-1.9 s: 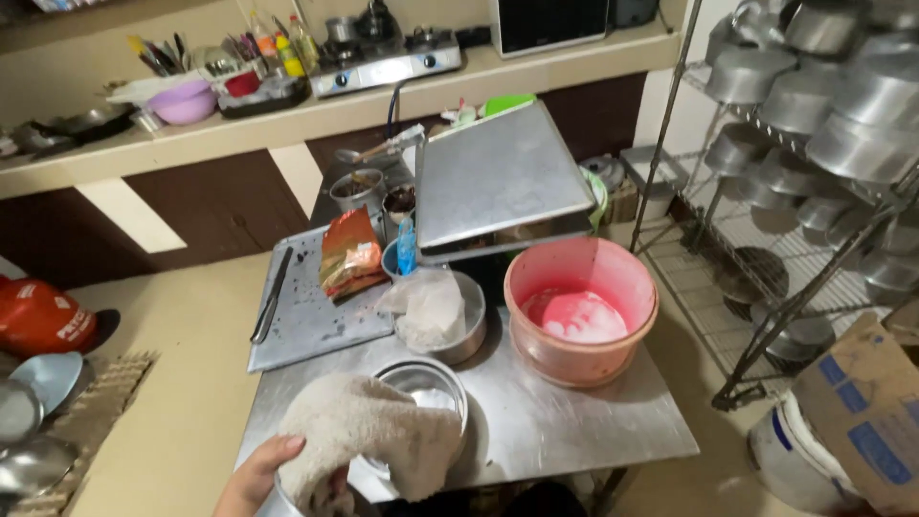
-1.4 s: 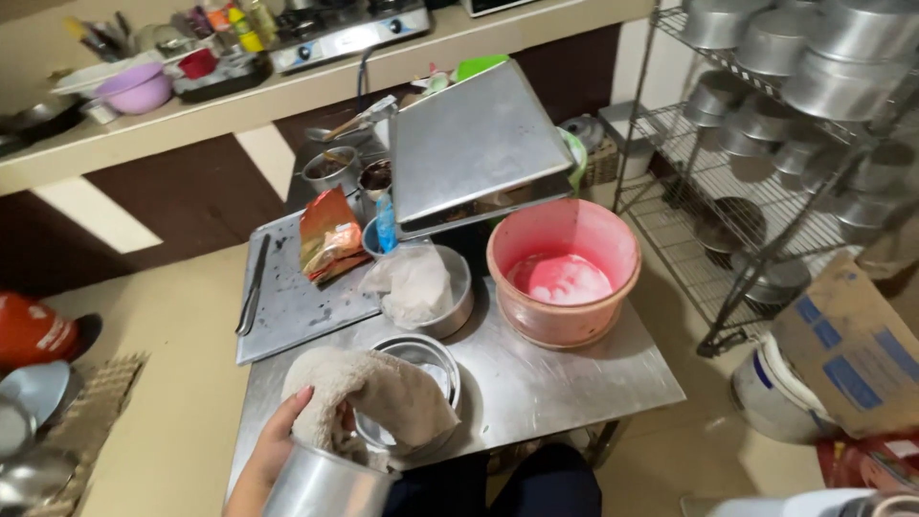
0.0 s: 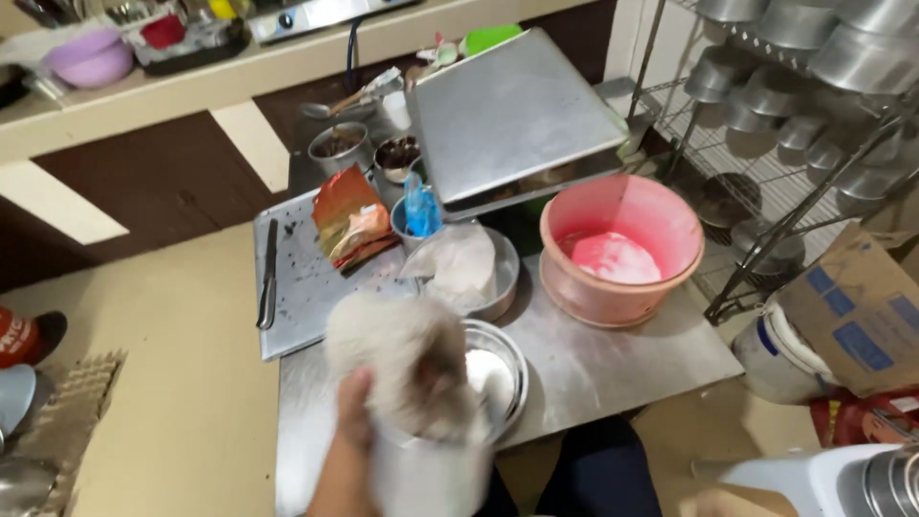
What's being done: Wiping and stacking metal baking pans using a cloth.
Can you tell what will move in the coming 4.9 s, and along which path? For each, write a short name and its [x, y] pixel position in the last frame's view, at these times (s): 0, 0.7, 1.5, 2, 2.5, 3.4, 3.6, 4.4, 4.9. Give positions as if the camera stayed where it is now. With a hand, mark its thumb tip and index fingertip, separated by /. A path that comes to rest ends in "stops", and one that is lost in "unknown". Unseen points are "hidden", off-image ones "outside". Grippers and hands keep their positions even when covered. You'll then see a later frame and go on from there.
off-white cloth towel: [402, 356] [385, 395] [482, 447] [629, 400] [633, 396] [652, 389] [610, 401] [574, 391] [575, 359]
small round metal pan: [428, 467] [524, 394] [528, 407] [463, 398] [463, 398] [463, 398] [463, 398] [466, 388] [474, 368]
left hand: [363, 377]/[401, 355] [404, 489]/[386, 451] [478, 495]/[491, 434] unknown
right hand: [691, 449]/[684, 443] [528, 452]/[551, 383] [514, 415]/[509, 375] [646, 406]/[640, 384] [661, 389]/[656, 369] [656, 396]/[654, 377] [631, 428]/[627, 407] [557, 414]/[574, 366] [579, 418]/[590, 369]

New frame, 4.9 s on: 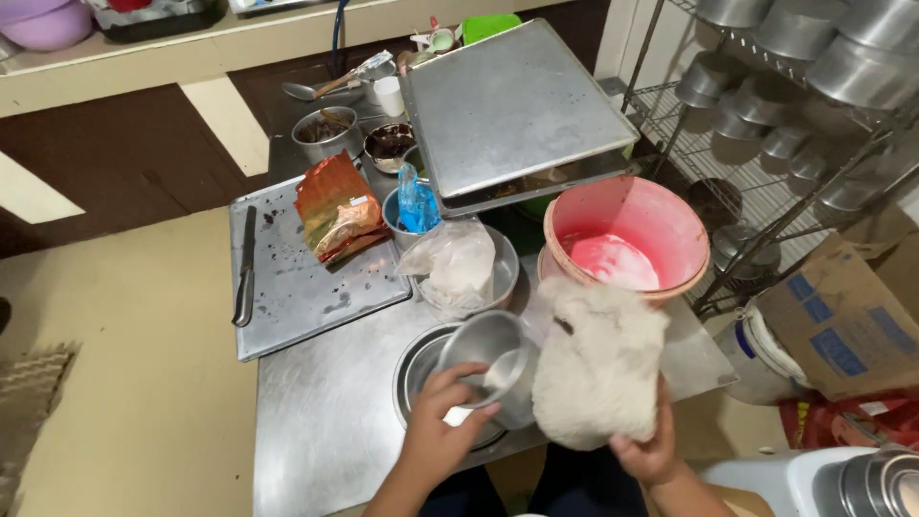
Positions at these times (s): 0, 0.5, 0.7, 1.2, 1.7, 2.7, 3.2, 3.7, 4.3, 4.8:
off-white cloth towel: [599, 363] [561, 434] [594, 446] [600, 445] [589, 445] [531, 404] [582, 329] [583, 372] [611, 371] [572, 380]
small round metal pan: [491, 368] [525, 457] [542, 491] [538, 488] [536, 490] [504, 421] [490, 369] [492, 395] [562, 430] [560, 466]
left hand: [492, 411]/[477, 407] [529, 472]/[506, 452] [496, 469]/[481, 460] [492, 463]/[480, 446] [491, 469]/[477, 452] [502, 433]/[489, 425] [450, 392]/[452, 400] [527, 442]/[531, 422] [531, 487]/[523, 456] outside/[505, 510]
right hand: [602, 426]/[614, 374] [597, 477]/[569, 423] [613, 455]/[573, 417] [597, 450]/[571, 406] [603, 457]/[570, 424] [540, 500]/[553, 426] [621, 380]/[622, 345] [538, 485]/[542, 453] [611, 509]/[616, 445] [641, 428]/[620, 410]

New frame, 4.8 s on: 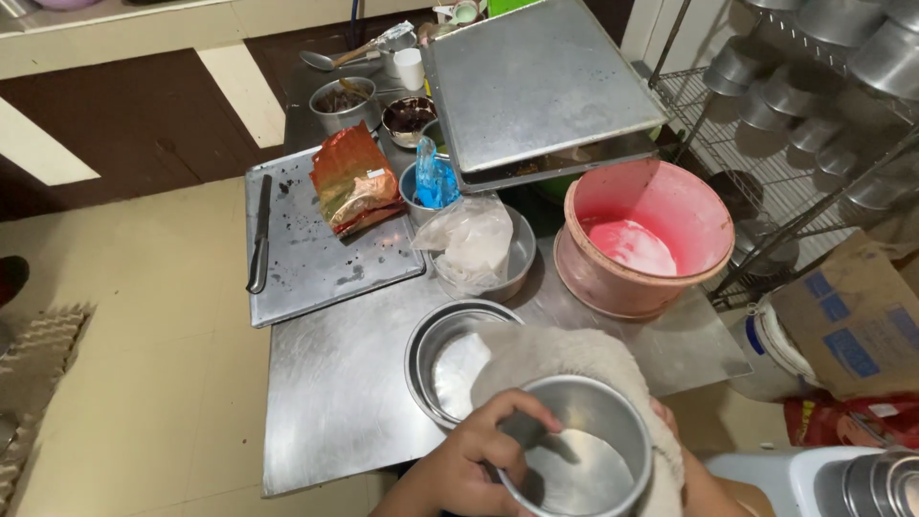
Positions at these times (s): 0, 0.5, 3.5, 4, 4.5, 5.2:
off-white cloth towel: [582, 366] [634, 377] hidden hidden [674, 421] [656, 430]
small round metal pan: [572, 448] [559, 405] [570, 438] [372, 327] [366, 328] [373, 330]
left hand: [528, 516]/[516, 488] [556, 479]/[535, 461] [555, 516]/[526, 494] [405, 377]/[399, 369] [379, 369]/[375, 351] [515, 446]/[473, 433]
right hand: [649, 416]/[629, 398] [648, 435]/[642, 393] unknown

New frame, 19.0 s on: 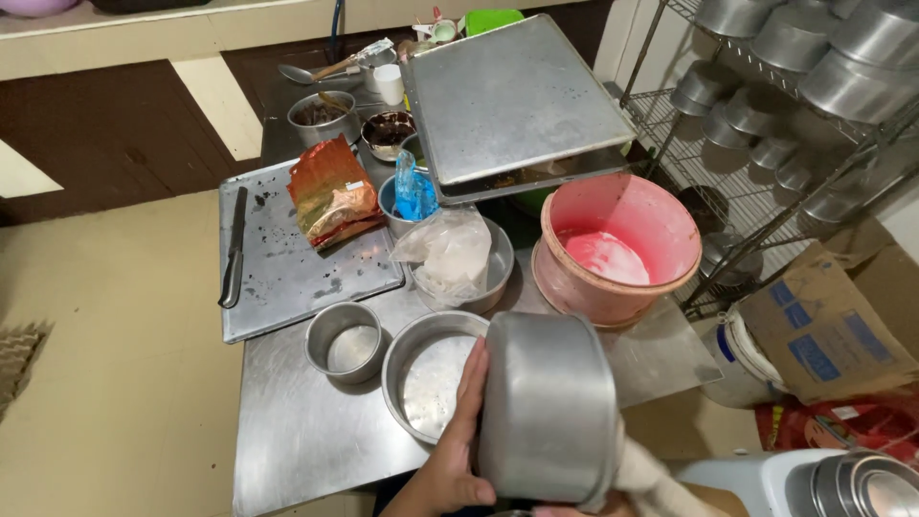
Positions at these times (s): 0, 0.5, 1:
medium round metal pan: [547, 409] [552, 414] [556, 426]
left hand: [480, 482]/[490, 349] [530, 444]/[495, 344] [506, 387]/[504, 336]

